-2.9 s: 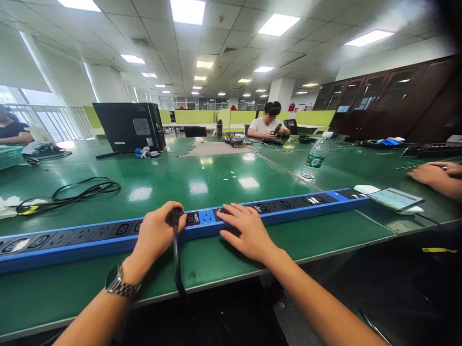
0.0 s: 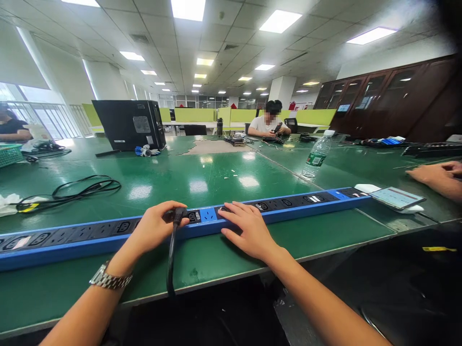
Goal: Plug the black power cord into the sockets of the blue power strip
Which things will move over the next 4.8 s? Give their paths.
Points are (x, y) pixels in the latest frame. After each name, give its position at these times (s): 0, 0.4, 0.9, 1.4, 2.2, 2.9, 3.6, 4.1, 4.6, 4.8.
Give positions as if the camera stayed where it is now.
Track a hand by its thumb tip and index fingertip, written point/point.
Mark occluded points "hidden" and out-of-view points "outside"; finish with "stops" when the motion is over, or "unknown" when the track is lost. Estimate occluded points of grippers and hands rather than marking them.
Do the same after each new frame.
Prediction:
black power cord with plug: (175, 231) (169, 229) (173, 230) (190, 227) (167, 227) (145, 229) (146, 236) (152, 237) stops
left hand: (190, 219)/(186, 211) (188, 219)/(187, 209) (180, 226)/(187, 209) (186, 222)/(184, 213) (181, 214)/(178, 206) (163, 218)/(161, 209) (162, 226)/(163, 214) (167, 226)/(164, 215) (170, 231)/(166, 213) (170, 231)/(165, 215)

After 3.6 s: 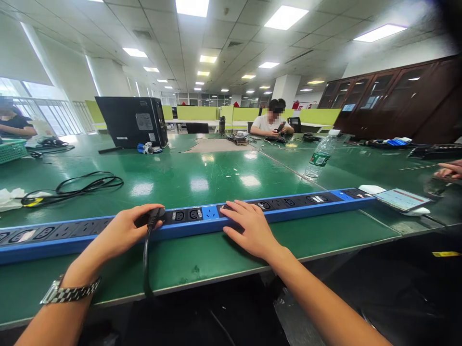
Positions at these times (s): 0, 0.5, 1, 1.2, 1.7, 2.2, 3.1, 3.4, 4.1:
black power cord with plug: (149, 233) (154, 234) (153, 234) (152, 234) (153, 233) (152, 234) (152, 233) (151, 228) (172, 228)
left hand: (164, 223)/(165, 211) (169, 223)/(167, 212) (172, 228)/(168, 210) (172, 227)/(168, 212) (170, 223)/(167, 213) (168, 220)/(166, 213) (168, 221)/(167, 212) (167, 213)/(164, 207) (183, 215)/(179, 211)

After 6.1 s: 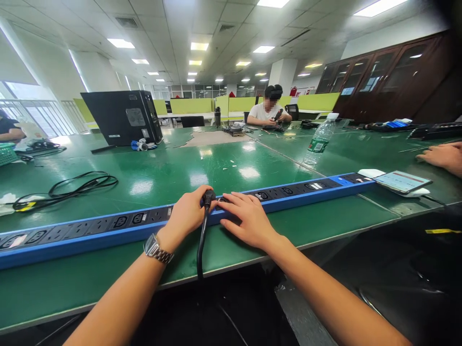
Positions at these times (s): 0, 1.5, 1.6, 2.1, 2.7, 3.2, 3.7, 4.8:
black power cord with plug: (206, 214) (203, 218) (201, 218) (202, 218) (192, 219) (192, 218) (191, 219) (202, 218)
left hand: (214, 204)/(212, 195) (219, 205)/(216, 199) (218, 207)/(215, 201) (220, 207)/(218, 201) (210, 209)/(209, 206) (210, 207)/(208, 202) (209, 207)/(208, 205) (209, 204)/(204, 197)

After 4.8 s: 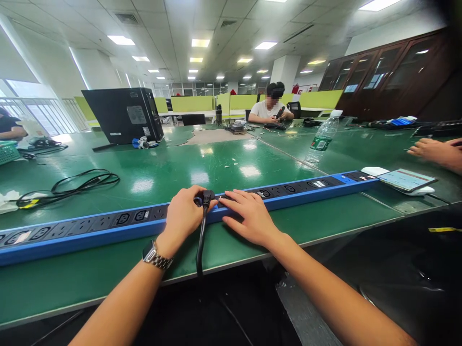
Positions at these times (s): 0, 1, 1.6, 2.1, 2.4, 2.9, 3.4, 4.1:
black power cord with plug: (204, 215) (202, 216) (218, 213) (219, 217) (224, 215) (215, 216) (221, 214) (214, 216)
left hand: (212, 201)/(206, 194) (213, 204)/(208, 193) (215, 199)/(210, 196) (217, 201)/(213, 198) (218, 199)/(214, 197) (218, 203)/(212, 200) (219, 201)/(216, 198) (216, 202)/(207, 201)

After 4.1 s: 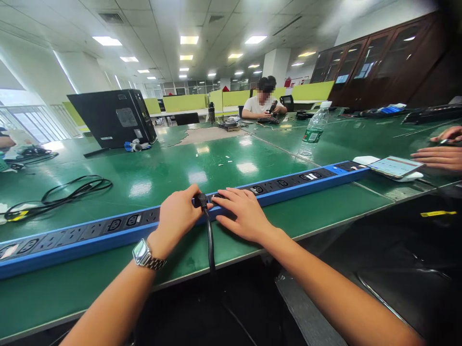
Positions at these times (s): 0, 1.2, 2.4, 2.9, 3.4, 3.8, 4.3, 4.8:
black power cord with plug: (206, 215) (206, 218) (226, 216) (229, 213) (251, 205) (255, 204) (260, 199) (261, 202)
left hand: (208, 201)/(199, 200) (207, 212)/(207, 191) (215, 205)/(226, 193) (213, 208)/(214, 185) (221, 211)/(212, 186) (220, 210)/(214, 192) (221, 210)/(214, 192) (221, 211)/(215, 197)
right hand: (218, 216)/(211, 200) (218, 216)/(211, 200) (211, 208)/(219, 192) (209, 198)/(212, 195) (228, 191)/(230, 188) (233, 189)/(234, 186) (238, 188)/(240, 185) (238, 193)/(238, 187)

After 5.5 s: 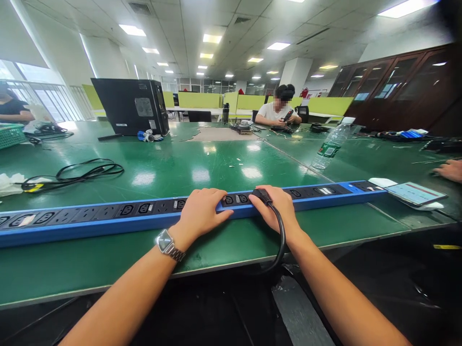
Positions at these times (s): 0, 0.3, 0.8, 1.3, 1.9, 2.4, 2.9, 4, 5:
black power cord with plug: (274, 210) (275, 209) (275, 209) (232, 215) (229, 213) (218, 215) (213, 213) stops
left hand: (231, 211)/(227, 198) (231, 211)/(227, 198) (231, 211)/(227, 196) (220, 204)/(214, 182) (216, 206)/(223, 187) (222, 203)/(226, 191) (222, 200)/(224, 189) (219, 199)/(220, 189) (223, 200)/(221, 190)
right hand: (251, 196)/(254, 192) (252, 192)/(253, 191) (255, 189)/(256, 189) (221, 197)/(226, 196) (215, 197)/(220, 196) (228, 216)/(229, 194) (231, 216)/(230, 197) (223, 220)/(222, 196) (224, 222)/(222, 200)

